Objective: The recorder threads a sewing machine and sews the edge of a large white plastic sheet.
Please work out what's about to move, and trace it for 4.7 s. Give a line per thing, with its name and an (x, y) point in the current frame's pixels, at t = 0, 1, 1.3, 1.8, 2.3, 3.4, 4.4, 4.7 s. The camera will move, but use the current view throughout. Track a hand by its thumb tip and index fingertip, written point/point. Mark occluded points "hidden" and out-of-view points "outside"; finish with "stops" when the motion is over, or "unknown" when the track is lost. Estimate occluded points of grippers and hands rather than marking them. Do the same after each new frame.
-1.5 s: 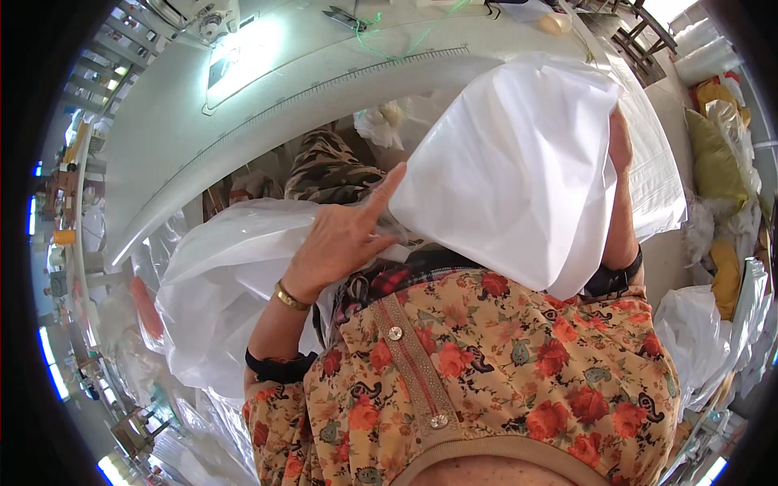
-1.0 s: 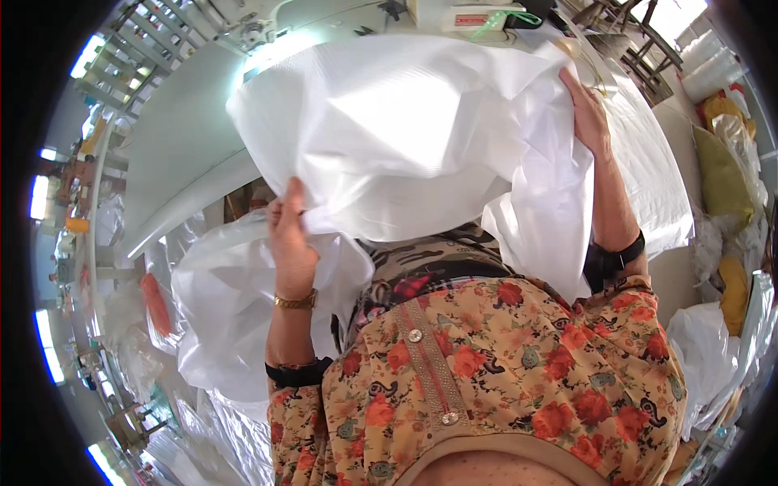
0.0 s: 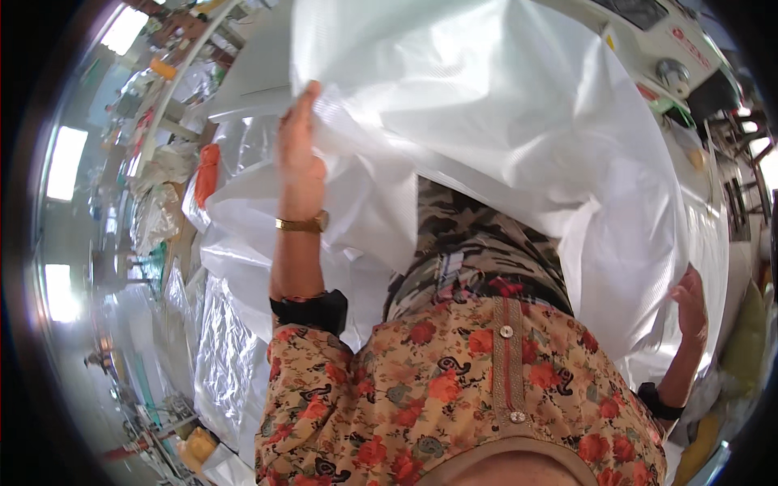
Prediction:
large white plastic sheet: (486, 109) (353, 132) (341, 110) (370, 74) (273, 164) (283, 173) (367, 184) (409, 157)
left hand: (303, 91)/(313, 83) (107, 159)/(103, 164) (93, 155)/(99, 161) (492, 319)/(485, 283) (439, 172)/(442, 158) (453, 145)/(445, 133) (387, 104)/(365, 94) (371, 96)/(364, 101)
right hand: (673, 285)/(669, 260) (576, 91)/(584, 116) (553, 58)/(569, 82) outside/(476, 9) (483, 148)/(479, 129) (482, 160)/(473, 128) (507, 81)/(501, 86) (562, 32)/(555, 30)

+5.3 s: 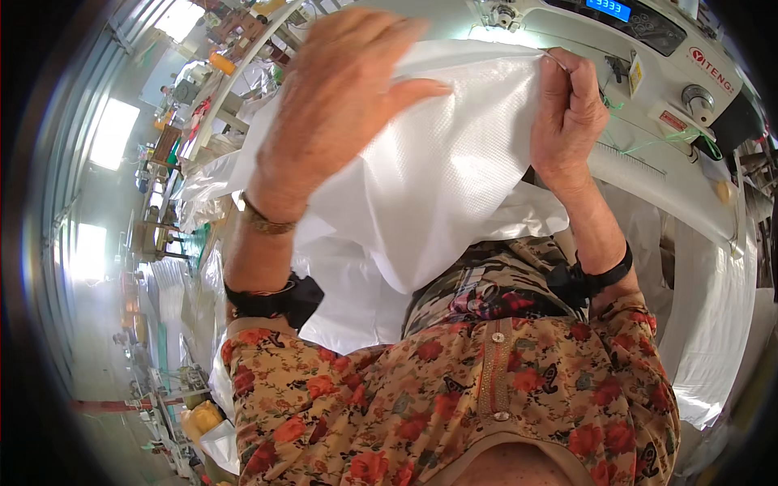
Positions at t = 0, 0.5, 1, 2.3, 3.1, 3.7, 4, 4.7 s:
large white plastic sheet: (413, 176) (407, 191) (402, 154) (426, 203) (411, 207) (403, 211) (402, 210) (349, 147)
left hand: (443, 77)/(437, 34) (492, 100)/(468, 76) outside/(429, 15) (490, 87)/(468, 102) (493, 88)/(475, 99) (491, 77)/(469, 96) (481, 68)/(470, 82) (499, 35)/(477, 53)
right hand: (543, 60)/(546, 57) (502, 66)/(515, 59) (465, 169)/(457, 166) (506, 121)/(501, 158) (495, 124)/(505, 146) (502, 134)/(503, 87) (501, 136)/(510, 103) (502, 72)/(506, 49)

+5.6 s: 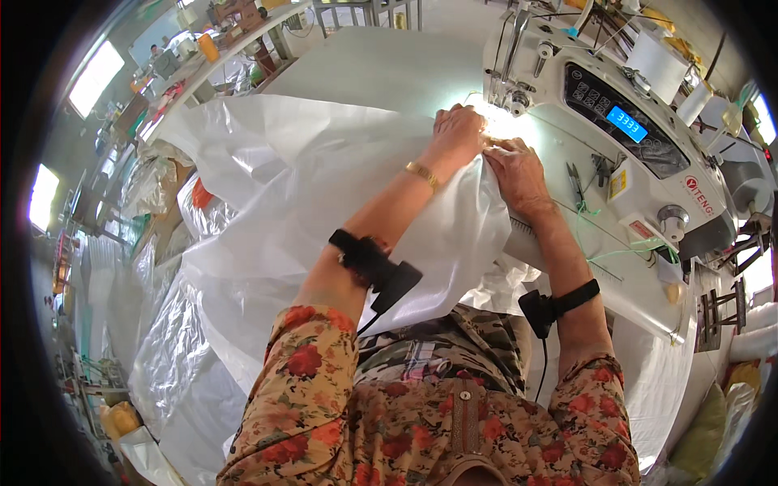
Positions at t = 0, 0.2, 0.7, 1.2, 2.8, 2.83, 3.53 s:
large white plastic sheet: (322, 207) (331, 208) (313, 202) (321, 187) (323, 181) (322, 182) (319, 190)
left hand: (487, 140)/(479, 136) (491, 178)/(484, 166) (482, 177)/(478, 143) (479, 174)/(475, 147) (487, 155)/(482, 143) (488, 155)/(482, 142) (482, 162)/(478, 148)
right hand: (493, 159)/(488, 151) (495, 163)/(492, 155) (490, 156)/(487, 146) (484, 153)/(483, 147) (509, 116)/(515, 115) (509, 116)/(515, 114) (509, 123)/(520, 116)

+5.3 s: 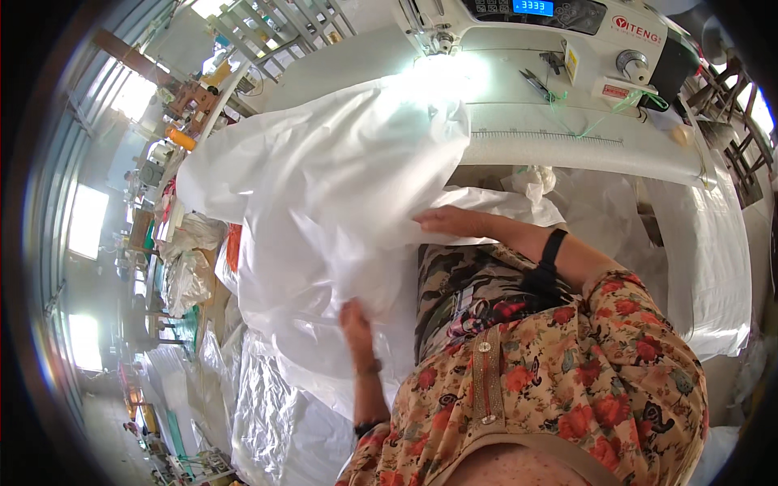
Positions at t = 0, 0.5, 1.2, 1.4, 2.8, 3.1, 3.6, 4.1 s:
large white plastic sheet: (334, 200) (352, 237) (360, 224) (354, 215) (368, 236) (372, 236) (361, 227) (376, 241)
left hand: (358, 314)/(356, 300) (232, 300)/(236, 294) (395, 277)/(404, 271) (370, 267)/(376, 258) (386, 290)/(361, 269) (333, 325)/(317, 313) (234, 334)/(223, 304) (301, 330)/(308, 317)
right hand: (425, 234)/(424, 228) (470, 302)/(465, 307) (487, 226)/(477, 227) (450, 241)/(448, 247) (499, 200)/(503, 187) (473, 260)/(470, 253) (376, 285)/(358, 290) (402, 387)/(392, 389)

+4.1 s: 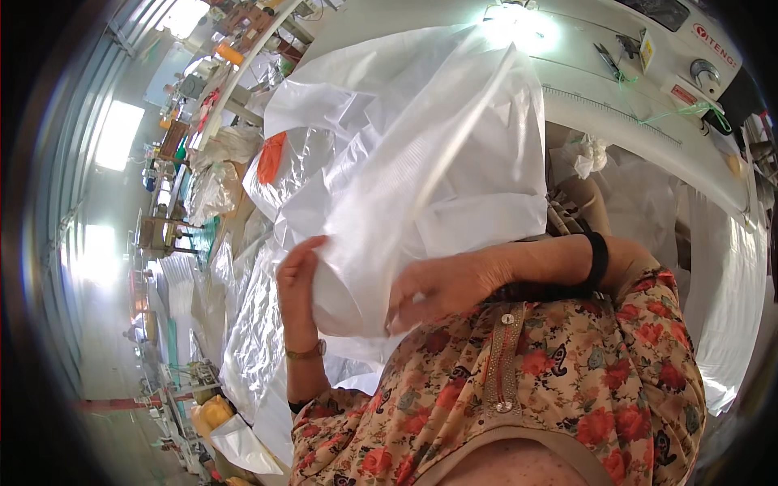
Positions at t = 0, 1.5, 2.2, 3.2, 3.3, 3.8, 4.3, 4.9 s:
large white plastic sheet: (407, 170) (401, 154) (384, 158) (391, 148) (395, 150) (409, 166) (391, 156) (396, 166)
left hand: (310, 250)/(320, 238) (294, 252)/(298, 237) (327, 229)/(331, 212) (358, 198)/(358, 185) (387, 221)/(392, 199) (369, 149)/(378, 158) (330, 112)/(329, 121) (439, 212)/(441, 222)
right hand: (400, 329)/(390, 329) (411, 166)/(392, 171) (453, 235)/(430, 218) (416, 245)/(429, 248) (402, 256)/(415, 248) (498, 142)/(503, 141) (453, 175)/(451, 189) (439, 245)/(450, 233)

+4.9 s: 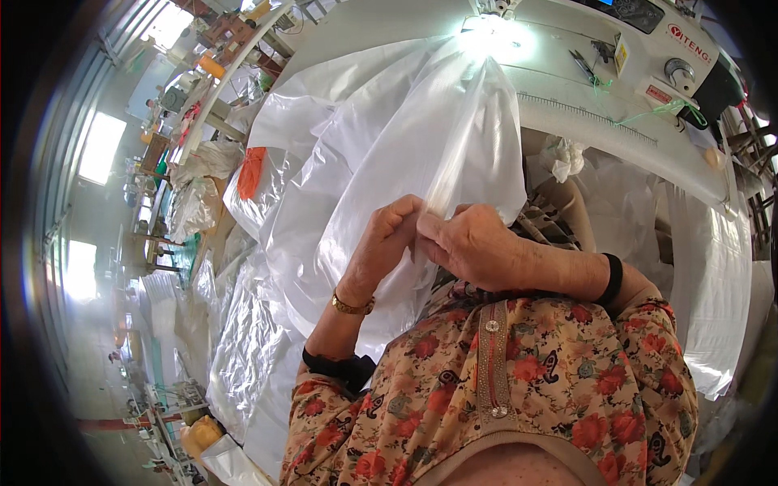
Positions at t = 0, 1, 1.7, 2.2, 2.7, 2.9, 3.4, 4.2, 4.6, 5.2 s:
large white plastic sheet: (383, 170) (369, 176) (369, 172) (375, 174) (383, 162) (390, 145) (376, 138) (369, 176) (367, 166) (362, 152)
left hand: (425, 214)/(426, 225) (435, 192)/(434, 200) (446, 192)/(433, 206) (462, 206)/(449, 214) (439, 194)/(424, 212) (386, 177)/(381, 185) (445, 225)/(441, 224) (481, 221)/(472, 224) (480, 235)/(477, 232) (472, 177)/(469, 176)
right hand: (426, 245)/(436, 234) (487, 210)/(476, 205) (540, 211)/(537, 212) (470, 241)/(480, 247) (450, 234)/(458, 227) (466, 138)/(469, 131) (396, 200)/(389, 195) (499, 57)/(496, 52) (501, 79)/(501, 78) (492, 52)/(503, 35)

